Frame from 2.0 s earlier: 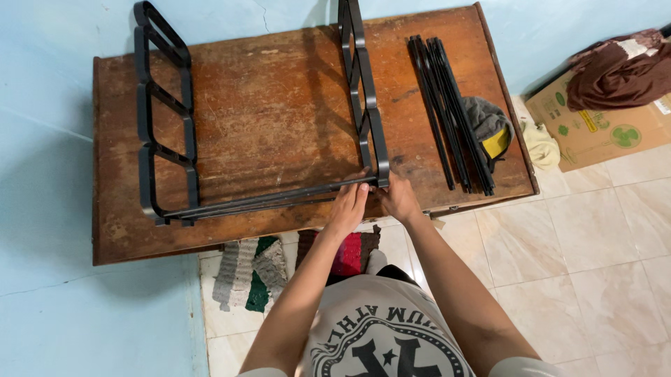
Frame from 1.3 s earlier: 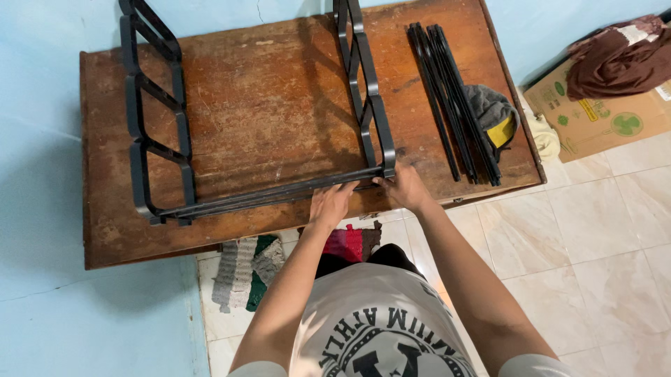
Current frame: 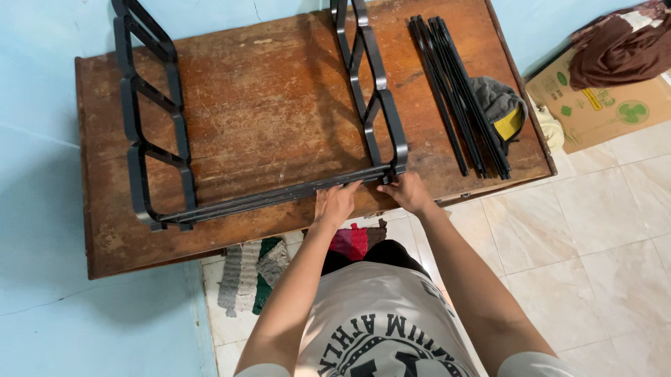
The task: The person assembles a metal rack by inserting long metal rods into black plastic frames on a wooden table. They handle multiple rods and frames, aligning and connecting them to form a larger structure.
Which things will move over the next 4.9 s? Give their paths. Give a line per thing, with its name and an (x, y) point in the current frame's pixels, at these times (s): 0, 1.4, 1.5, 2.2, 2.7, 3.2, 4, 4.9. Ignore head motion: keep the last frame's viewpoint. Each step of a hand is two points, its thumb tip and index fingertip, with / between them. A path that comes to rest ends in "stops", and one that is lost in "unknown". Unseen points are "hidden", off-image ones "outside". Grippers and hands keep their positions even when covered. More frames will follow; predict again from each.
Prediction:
left hand: (347, 192)/(361, 177) (359, 181)/(365, 166) (359, 182)/(365, 166) (353, 209)/(352, 196) (370, 175)/(380, 162) (372, 174)/(374, 163) (347, 198)/(348, 191) (337, 188)/(343, 188)
right hand: (380, 188)/(385, 177) (378, 190)/(388, 182) (377, 191)/(386, 181) (379, 178)/(394, 157) (386, 172)/(389, 158) (381, 178)/(386, 162) (393, 179)/(394, 166) (393, 176)/(396, 161)

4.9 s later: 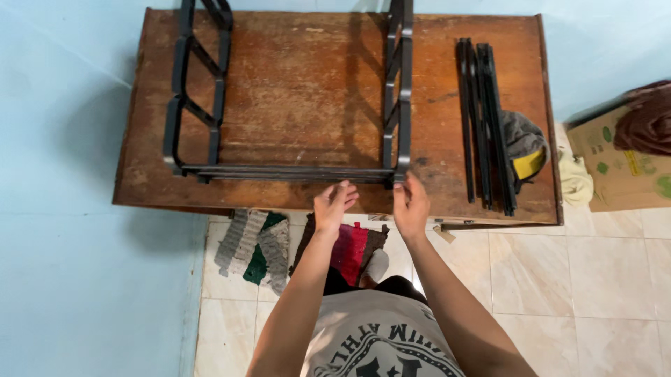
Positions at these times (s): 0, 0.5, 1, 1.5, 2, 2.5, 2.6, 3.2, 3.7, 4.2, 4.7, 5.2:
black rack frame with crossbars: (286, 173) (299, 172) (290, 169) (293, 168) (301, 168) (306, 167) (306, 168) (309, 168) (312, 165) (314, 168) (312, 169) (300, 171)
left hand: (344, 183)/(349, 185) (214, 183)/(193, 177) (188, 158)/(172, 146) (190, 154)/(182, 148) (198, 159)/(194, 154) (209, 165)/(209, 162) (208, 165)/(208, 161) (210, 167)/(210, 163) (225, 174)/(219, 168) (226, 178)/(219, 171) (207, 179)/(210, 171) (179, 132)/(208, 142)
right hand: (399, 185)/(405, 172) (399, 171)/(419, 164) (395, 171)/(409, 165) (398, 171)/(408, 164) (390, 176)/(405, 164) (394, 176)/(403, 177) (393, 176)/(402, 178) (402, 188)/(403, 173) (391, 184)/(400, 184) (395, 183)/(404, 184) (401, 183)/(403, 176) (417, 134)/(399, 150)

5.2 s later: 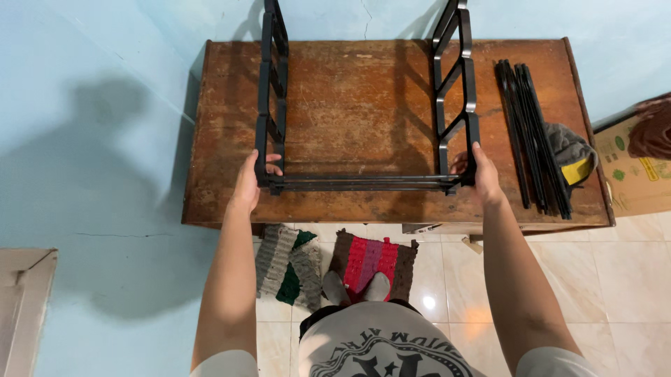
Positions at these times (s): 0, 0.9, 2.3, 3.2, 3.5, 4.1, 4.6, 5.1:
black rack frame with crossbars: (365, 182) (359, 181) (364, 178) (375, 185) (375, 185) (382, 185) (380, 185) (376, 186)
left hand: (254, 150)/(277, 159) (250, 149)/(262, 170) (266, 143)/(255, 125) (330, 162)/(333, 148) (430, 184)/(436, 171) (441, 183)/(447, 179) (454, 185)/(441, 186) (452, 186)/(438, 186)
right hand: (476, 143)/(458, 159) (468, 147)/(462, 165) (459, 142)/(459, 130) (477, 181)/(488, 163) (461, 187)/(478, 174) (458, 188)/(469, 178) (457, 191)/(465, 184) (458, 192)/(467, 185)

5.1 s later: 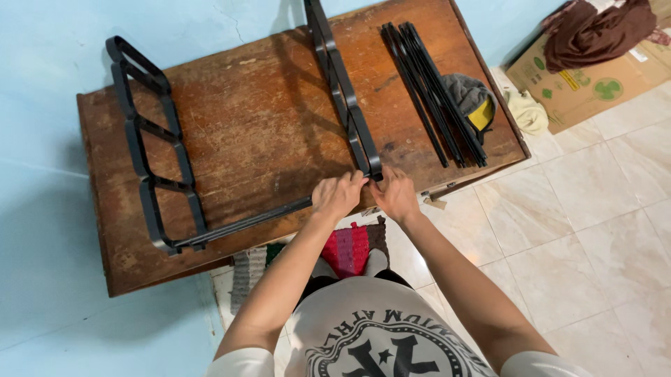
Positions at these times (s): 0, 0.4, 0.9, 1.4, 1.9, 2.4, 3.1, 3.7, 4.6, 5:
black rack frame with crossbars: (272, 214) (274, 214) (271, 218) (272, 217) (273, 219) (272, 216) (272, 219) (257, 218) (262, 207) (263, 208)
left hand: (365, 179)/(354, 181) (357, 201)/(361, 196) (352, 193)/(346, 188) (355, 190)/(351, 185) (351, 196)/(351, 186) (346, 203)/(343, 190) (348, 200)/(344, 191) (192, 265)/(192, 256) (168, 235)/(149, 216) (166, 234)/(146, 216)
right hand: (374, 182)/(380, 172) (373, 187)/(381, 170) (371, 186)/(379, 182) (373, 185)/(379, 179) (373, 190)/(380, 185) (371, 193)/(380, 187) (370, 195)/(380, 190) (242, 252)/(240, 246) (196, 232)/(194, 227) (184, 231)/(187, 229)

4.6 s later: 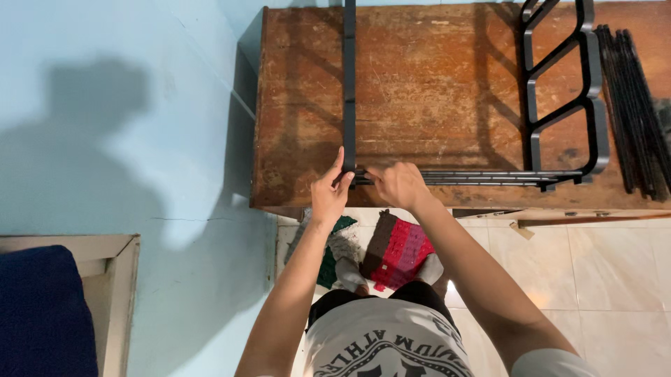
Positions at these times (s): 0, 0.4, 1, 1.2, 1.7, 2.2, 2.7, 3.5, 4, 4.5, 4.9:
black rack frame with crossbars: (461, 178) (459, 179) (455, 176) (457, 178) (463, 183) (463, 183) (451, 185) (445, 187) (451, 189) stops
long black metal rod: (612, 111) (612, 111) (612, 111) (612, 111) (612, 111) (612, 111) (612, 111) (612, 111) (612, 111) (604, 112) (611, 126)
left hand: (351, 172)/(340, 148) (349, 170)/(338, 146) (346, 166)/(330, 141) (350, 167)/(336, 144) (375, 172)/(374, 155) (534, 186)/(539, 173) (555, 186)/(563, 179) (555, 188)/(557, 184) (604, 181)/(613, 173) outside outside
right hand: (375, 179)/(371, 173) (370, 173)/(367, 172) (389, 176)/(394, 168) (395, 177)/(389, 167) (417, 182)/(421, 165) (596, 189)/(629, 169) (582, 188)/(588, 175) (574, 193)/(587, 188) (593, 206)/(598, 176) (610, 181)/(619, 168) (629, 177)/(636, 150)

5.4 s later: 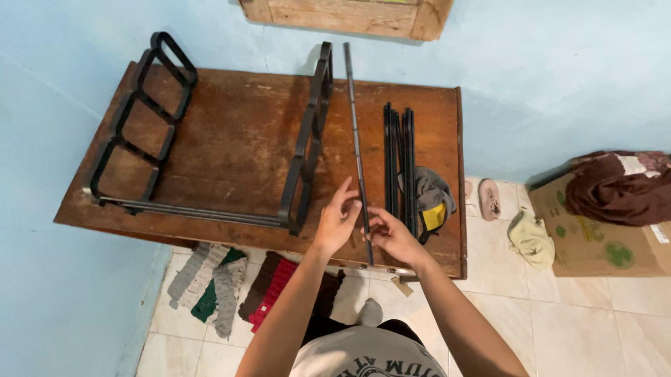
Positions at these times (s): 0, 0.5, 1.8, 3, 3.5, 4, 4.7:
black rack frame with crossbars: (189, 212) (189, 212) (189, 212) (213, 211) (227, 208) (221, 208) (217, 211)
long black metal rod: (359, 157) (226, 176) (160, 151) (220, 160) (224, 148) (226, 153) (237, 166)
left hand: (358, 203)/(350, 178) (261, 200)/(262, 188) (140, 149)/(150, 148) (130, 150)/(128, 145) (139, 146)/(136, 145) (135, 143)/(127, 141) (143, 150)/(130, 140)
right hand: (374, 239)/(366, 212) (285, 213)/(288, 214) (164, 156)/(159, 142) (190, 159)/(198, 152) (195, 143)/(194, 138) (202, 149)/(201, 145) (212, 163)/(210, 159)

